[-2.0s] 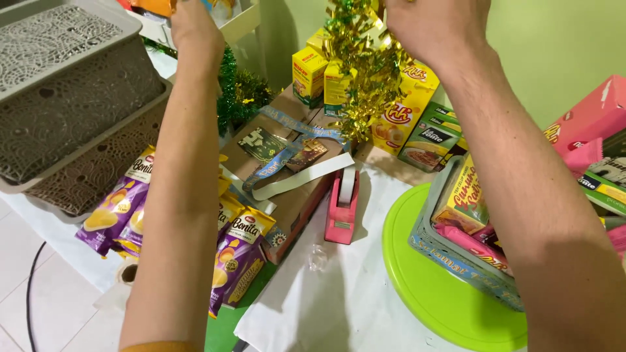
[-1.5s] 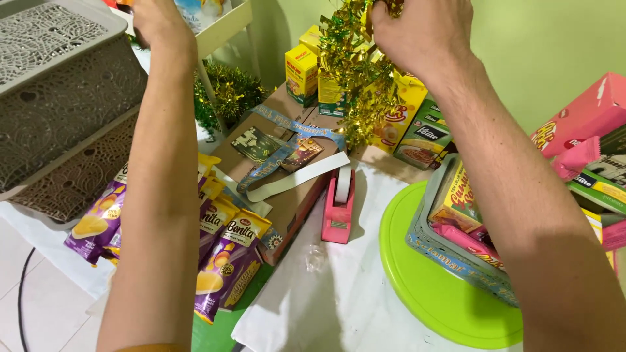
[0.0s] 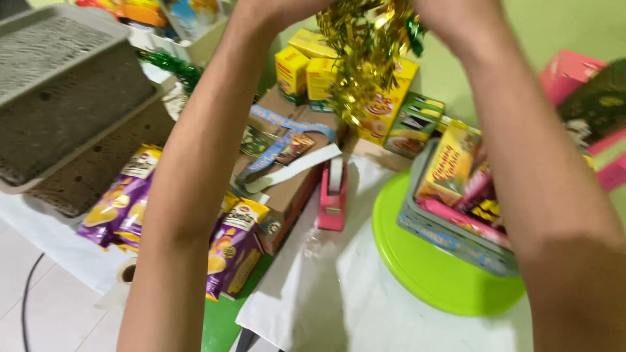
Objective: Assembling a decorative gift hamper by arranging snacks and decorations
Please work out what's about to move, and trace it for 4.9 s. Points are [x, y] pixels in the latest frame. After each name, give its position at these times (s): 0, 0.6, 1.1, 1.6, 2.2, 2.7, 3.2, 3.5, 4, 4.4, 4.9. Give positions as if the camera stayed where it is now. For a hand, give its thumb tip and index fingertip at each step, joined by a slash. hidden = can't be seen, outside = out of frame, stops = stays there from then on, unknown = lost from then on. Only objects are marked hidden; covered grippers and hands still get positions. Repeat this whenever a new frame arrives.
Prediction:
gold and green tinsel garland: hidden hidden outside [595, 59] [579, 61] [576, 61] [569, 62] [569, 62] [569, 62] [569, 62] outside
grey basket filled with snacks: [465, 200] [465, 200] [465, 200] [465, 200] [465, 200] [465, 200] [465, 200] [464, 208] [467, 217] [485, 222] [499, 229]
lime green turntable: [445, 254] [445, 254] [445, 254] [445, 254] [445, 254] [445, 254] [445, 254] [441, 260] [441, 262] [447, 264] [464, 279]

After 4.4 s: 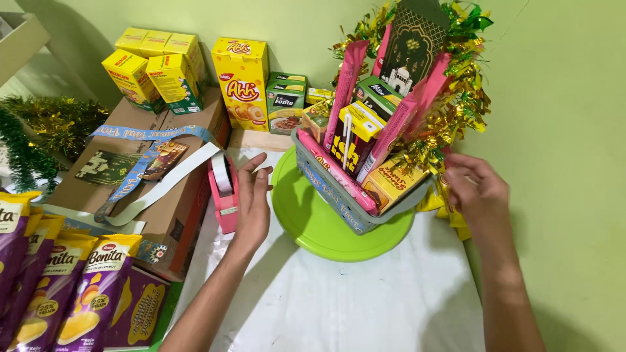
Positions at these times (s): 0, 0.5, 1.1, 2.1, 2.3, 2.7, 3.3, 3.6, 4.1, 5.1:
gold and green tinsel garland: [462, 68] [462, 71] [461, 71] [316, 49] [316, 49] [316, 49] [316, 49] [316, 49] [328, 64] [335, 66]
grey basket filled with snacks: [360, 166] [368, 167] [366, 166] [356, 162] [356, 159] [354, 161] [347, 162] [355, 168] stops
lime green turntable: [337, 213] [345, 220] [341, 215] [341, 212] [342, 211] [343, 213] [344, 216] [352, 220] stops
left hand: [260, 172]/[263, 156] [306, 151]/[312, 132] [293, 143]/[288, 128] [296, 195]/[279, 216] [276, 183]/[266, 203] [265, 170]/[263, 145] [284, 196]/[279, 202] [278, 186]/[276, 186] [339, 160]/[327, 162] [342, 150]/[330, 157]
right hand: [450, 172]/[451, 162] [421, 144]/[424, 149] [422, 164]/[430, 162] [493, 143]/[490, 148] [484, 148]/[480, 154] [453, 155]/[447, 160] [444, 159]/[440, 158] [428, 171]/[424, 165] [425, 175]/[420, 168] [435, 173]/[428, 168]

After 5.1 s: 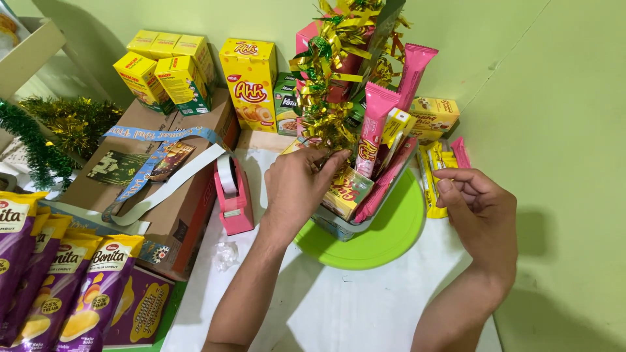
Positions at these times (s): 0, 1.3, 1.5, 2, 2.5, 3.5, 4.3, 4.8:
gold and green tinsel garland: [333, 68] [342, 69] [343, 70] [344, 71] [334, 58] [334, 58] [334, 58] [454, 101]
grey basket filled with snacks: [362, 174] [362, 174] [362, 174] [362, 174] [362, 174] [364, 166] [376, 178] [376, 179]
lime green turntable: [358, 227] [358, 227] [358, 227] [358, 227] [358, 227] [349, 220] [344, 218] [341, 220]
left hand: [345, 154]/[334, 161] [349, 159]/[328, 166] [347, 162]/[337, 167] [345, 163]/[331, 175] [312, 170]/[317, 165] [263, 165]/[268, 156] [302, 234]/[307, 212] [299, 236]/[306, 218]
right hand: [444, 181]/[437, 175] [452, 181]/[443, 176] [452, 180]/[445, 175] [454, 175]/[445, 169] [439, 195]/[426, 172] [404, 258]/[384, 227] [438, 207]/[449, 206] [428, 176]/[440, 215]

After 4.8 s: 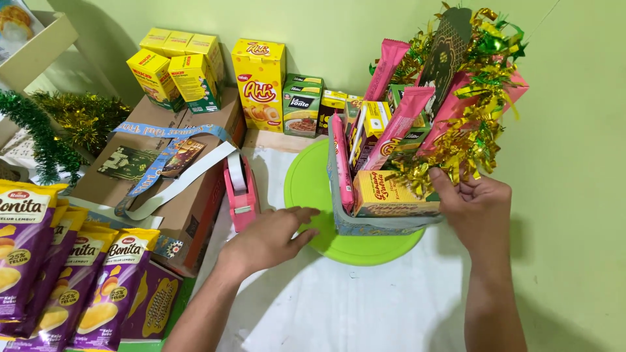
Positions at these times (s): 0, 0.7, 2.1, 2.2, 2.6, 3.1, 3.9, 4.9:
gold and green tinsel garland: [477, 98] [485, 104] [485, 100] [484, 100] [470, 92] [483, 70] [361, 44] [361, 44]
grey basket filled with snacks: [389, 176] [389, 176] [389, 176] [389, 176] [389, 174] [383, 169] [372, 166] [375, 166]
left hand: [313, 230]/[318, 213] [400, 191]/[415, 173] [327, 220]/[314, 182] [329, 228]/[316, 191] [333, 248]/[323, 209] [352, 276]/[350, 241] [368, 303]/[367, 264] [317, 73]/[313, 55]
right hand: [437, 174]/[449, 210] [424, 179]/[440, 203] [431, 153]/[448, 193] [425, 149]/[448, 194] [409, 152]/[441, 191] [411, 154]/[459, 183] [479, 154]/[471, 182] [478, 120]/[478, 112]

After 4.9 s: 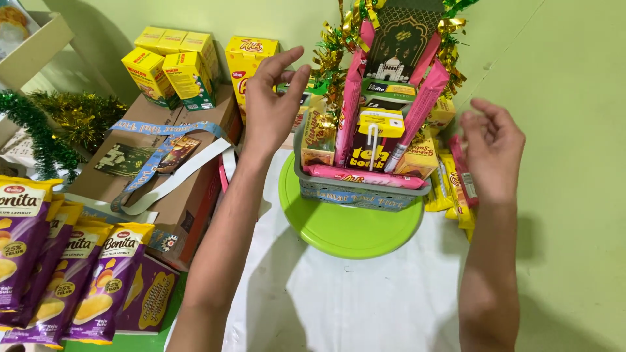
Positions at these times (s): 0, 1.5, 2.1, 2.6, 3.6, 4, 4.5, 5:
gold and green tinsel garland: [347, 29] [347, 29] [347, 29] [347, 29] [427, 90] stops
grey basket filled with snacks: [366, 161] [366, 161] [366, 163] [375, 162] [385, 175] stops
left hand: [306, 68]/[302, 50] [302, 91]/[295, 71] [273, 156]/[275, 150] [266, 143]/[269, 136] [368, 170]/[356, 156] [385, 163]/[371, 158] [375, 163]/[370, 150] [375, 163]/[368, 154]
right hand: [468, 114]/[468, 105] [448, 122]/[447, 117] [428, 193]/[424, 185] [446, 199]/[433, 210] [481, 175]/[485, 172] [484, 182]/[492, 178] [474, 187]/[483, 182] [466, 186]/[472, 181]

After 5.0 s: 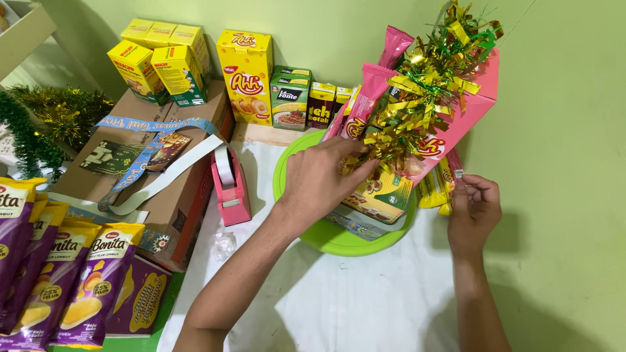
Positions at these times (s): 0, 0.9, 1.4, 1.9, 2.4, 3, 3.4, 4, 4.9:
gold and green tinsel garland: [428, 86] [447, 71] [447, 71] [447, 71] [447, 71] [329, 54] [329, 55] [326, 60] [326, 60]
grey basket filled with snacks: [381, 171] [379, 165] [369, 160] [364, 158] [359, 154] stops
left hand: [372, 161]/[364, 151] [304, 164]/[306, 171] [321, 252]/[308, 205] [357, 302]/[356, 248] [346, 305]/[360, 260] [332, 127]/[324, 122] [334, 128]/[330, 125] [319, 139]/[302, 121] [282, 197]/[268, 178]
right hand: [459, 183]/[466, 178] [423, 194]/[441, 171] [465, 176]/[468, 166] [487, 168]/[494, 158] [461, 168]/[469, 159] [435, 151]/[448, 145] [435, 153]/[447, 148] [452, 161]/[461, 159] [415, 213]/[430, 200]

